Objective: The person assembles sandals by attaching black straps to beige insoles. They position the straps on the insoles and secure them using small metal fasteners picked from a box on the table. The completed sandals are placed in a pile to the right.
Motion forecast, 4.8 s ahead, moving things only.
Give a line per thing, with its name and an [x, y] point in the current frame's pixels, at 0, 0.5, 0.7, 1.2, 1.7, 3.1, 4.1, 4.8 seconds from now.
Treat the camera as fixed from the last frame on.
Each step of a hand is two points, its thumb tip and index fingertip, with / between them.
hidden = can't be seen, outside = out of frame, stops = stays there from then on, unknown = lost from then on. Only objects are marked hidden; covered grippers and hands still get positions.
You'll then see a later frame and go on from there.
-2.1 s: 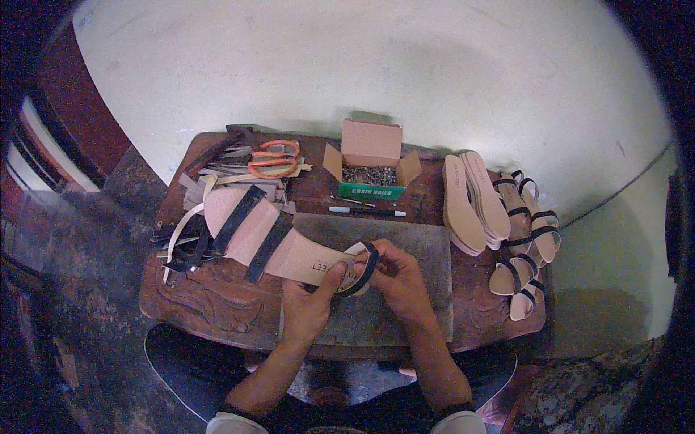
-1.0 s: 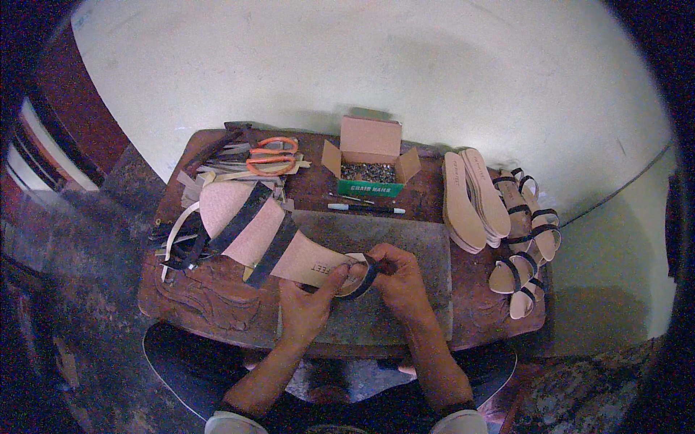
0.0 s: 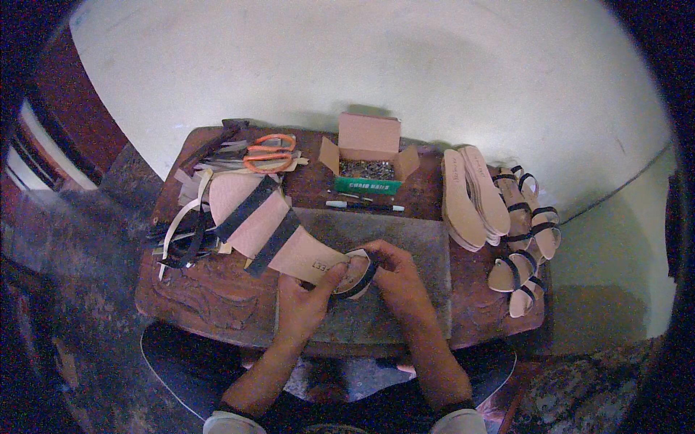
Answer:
beige sandal with black straps: [289, 243] [291, 242] [288, 240] [285, 244] [323, 240] [424, 266] [502, 289] [523, 275]
left hand: [340, 268]/[334, 261] [340, 270]/[334, 261] [339, 267]/[333, 260] [336, 265]/[334, 260] [385, 278]/[380, 260] [329, 248]/[330, 244] [458, 282]/[441, 278] [498, 303]/[490, 300]
right hand: [354, 265]/[355, 259] [353, 265]/[354, 256] [364, 266]/[366, 251] [360, 289]/[360, 270] [409, 285]/[406, 264] [479, 288]/[485, 257] [537, 308]/[546, 279] [554, 271]/[558, 259]

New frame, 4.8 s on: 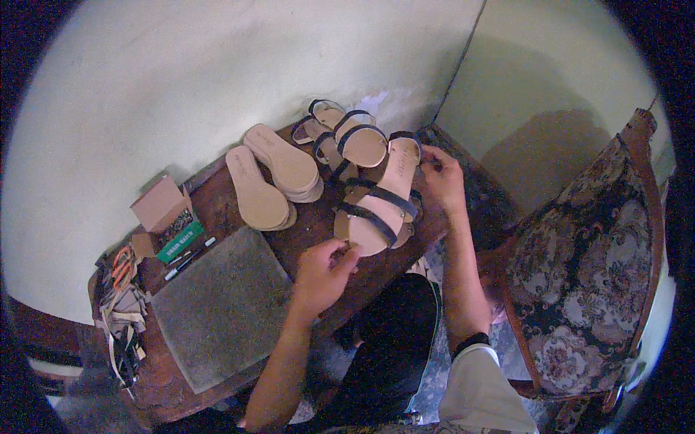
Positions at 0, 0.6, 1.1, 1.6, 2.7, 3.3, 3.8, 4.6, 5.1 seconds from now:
beige sandal with black straps: [382, 200] [391, 197] [390, 199] [404, 191] stops
beige insole: [253, 190] [253, 190] [253, 190] [253, 190] [253, 190] [253, 190] [260, 187] [234, 275] [218, 317]
left hand: [360, 252]/[356, 252] [372, 242]/[369, 250] [370, 243]/[369, 252] [317, 265]/[322, 272] [168, 354]/[165, 345] [236, 237]/[233, 232] [258, 203]/[248, 202] [192, 311]/[201, 304] [179, 339]/[187, 333]
right hand: [428, 163]/[426, 149] [416, 175]/[420, 165] [411, 185]/[414, 178] [356, 217]/[355, 204] [171, 285]/[172, 275] [292, 203]/[305, 186] [281, 228]/[295, 192] [271, 198]/[264, 194] [269, 301]/[245, 264]

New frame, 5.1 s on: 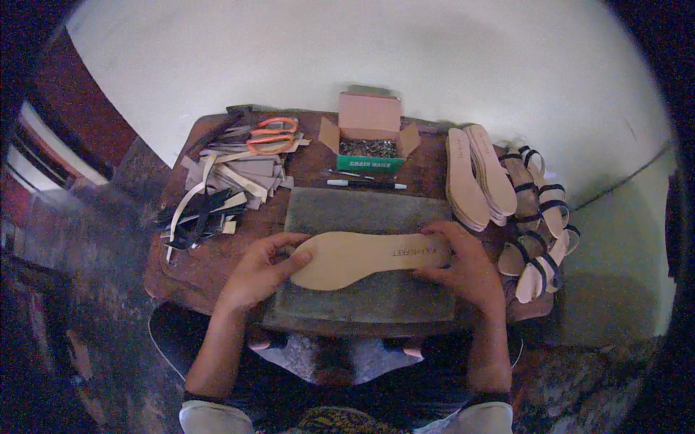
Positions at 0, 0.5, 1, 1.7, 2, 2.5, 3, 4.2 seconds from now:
beige insole: [367, 256] [370, 261] [372, 263] [372, 263] [372, 263] [372, 263] [372, 263] [384, 263]
black strap: hidden hidden [215, 214] [222, 214] [256, 212] [343, 254] [354, 256] [397, 200]
left hand: [310, 250]/[312, 248] [290, 261]/[287, 245] [197, 233]/[196, 227] [202, 225]/[195, 217] [216, 224]/[209, 209] [318, 276]/[317, 276] [312, 273]/[318, 273] [334, 273]/[317, 255]
right hand: [424, 275]/[430, 231] [406, 270]/[414, 235] [241, 213]/[242, 199] [258, 212]/[255, 200] [310, 217]/[311, 206] [395, 234]/[395, 226] [399, 228]/[396, 223] [361, 226]/[360, 218]

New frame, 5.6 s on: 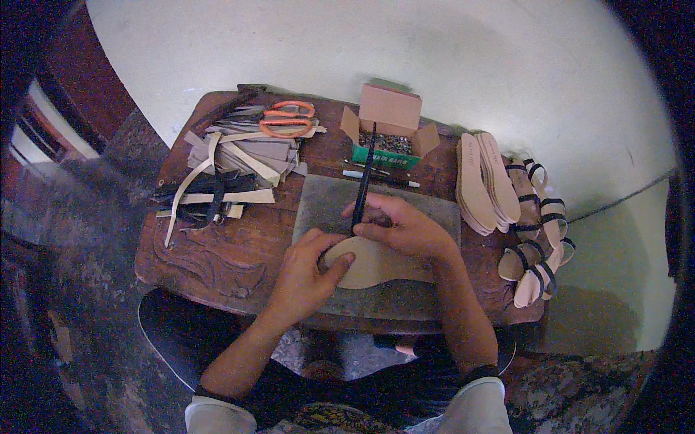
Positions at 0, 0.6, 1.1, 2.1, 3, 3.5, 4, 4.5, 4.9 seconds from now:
beige insole: [389, 264] [392, 264] [384, 246] stops
black strap: [366, 182] [360, 179] [338, 170] stops
left hand: [351, 258]/[345, 242] [346, 255]/[343, 248] [339, 237]/[332, 234] [339, 237]/[334, 229] stops
right hand: [356, 232]/[349, 215] [357, 236]/[353, 226] [399, 143]/[401, 139] [394, 147]/[392, 142] [398, 144]/[400, 138] [389, 141]/[393, 136] [382, 144]/[388, 137] [385, 139]/[391, 138] [387, 146]/[386, 140]

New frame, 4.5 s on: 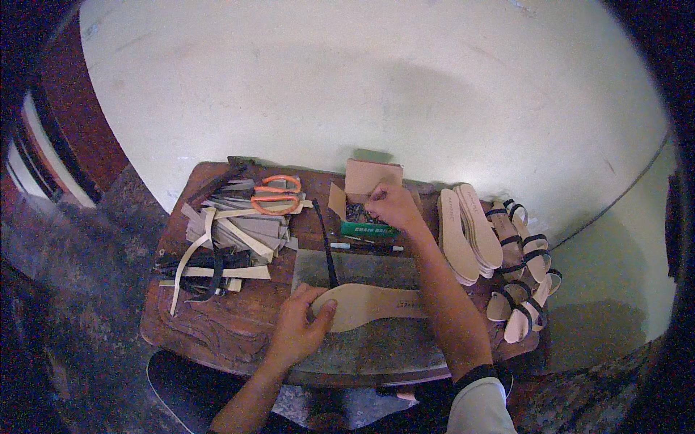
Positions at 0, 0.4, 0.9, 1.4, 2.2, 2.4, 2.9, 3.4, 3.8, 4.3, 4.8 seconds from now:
beige insole: [374, 305] [373, 305] [372, 304] [372, 305] [376, 306] [375, 309] [383, 324] stops
black strap: [327, 244] [326, 244] [325, 243] [325, 244] [328, 243] [331, 249] [347, 253] [352, 255] [349, 255] stops
small metal fastener: hidden hidden hidden hidden [390, 251] [386, 299] [356, 318] [359, 312] [354, 316] hidden hidden
left hand: [334, 304]/[330, 296] [335, 305]/[330, 296] [334, 305]/[329, 296] [334, 305]/[330, 297] [333, 305]/[329, 298] [334, 310]/[330, 300] [345, 322]/[343, 311] stops
right hand: [368, 205]/[373, 203] [370, 212]/[369, 206] [371, 215]/[364, 208] [374, 214]/[371, 210] [396, 259]/[388, 247] [392, 309]/[392, 296] [368, 324]/[365, 315] [366, 320]/[364, 310] [364, 322]/[362, 309] [360, 322]/[360, 288] [359, 317]/[360, 303]

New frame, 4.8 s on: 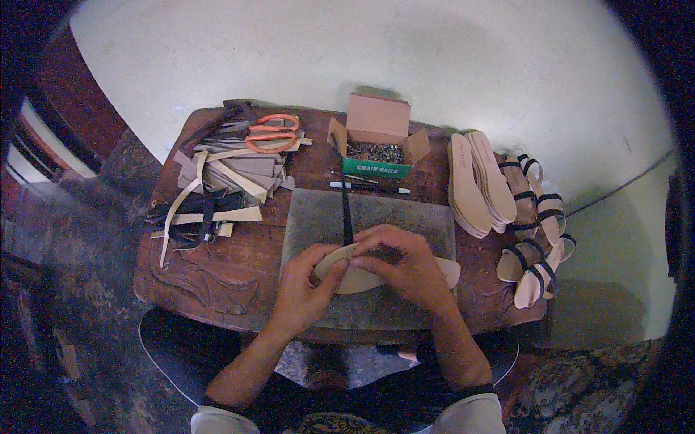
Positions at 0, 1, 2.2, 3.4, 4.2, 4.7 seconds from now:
black strap: [345, 195] [348, 189] [398, 235] [376, 223] [402, 249] [396, 263]
left hand: [345, 264]/[343, 252] [344, 265]/[343, 253] [345, 267]/[343, 259] [352, 271]/[349, 266] [349, 264]/[347, 258] [344, 265]/[342, 260]

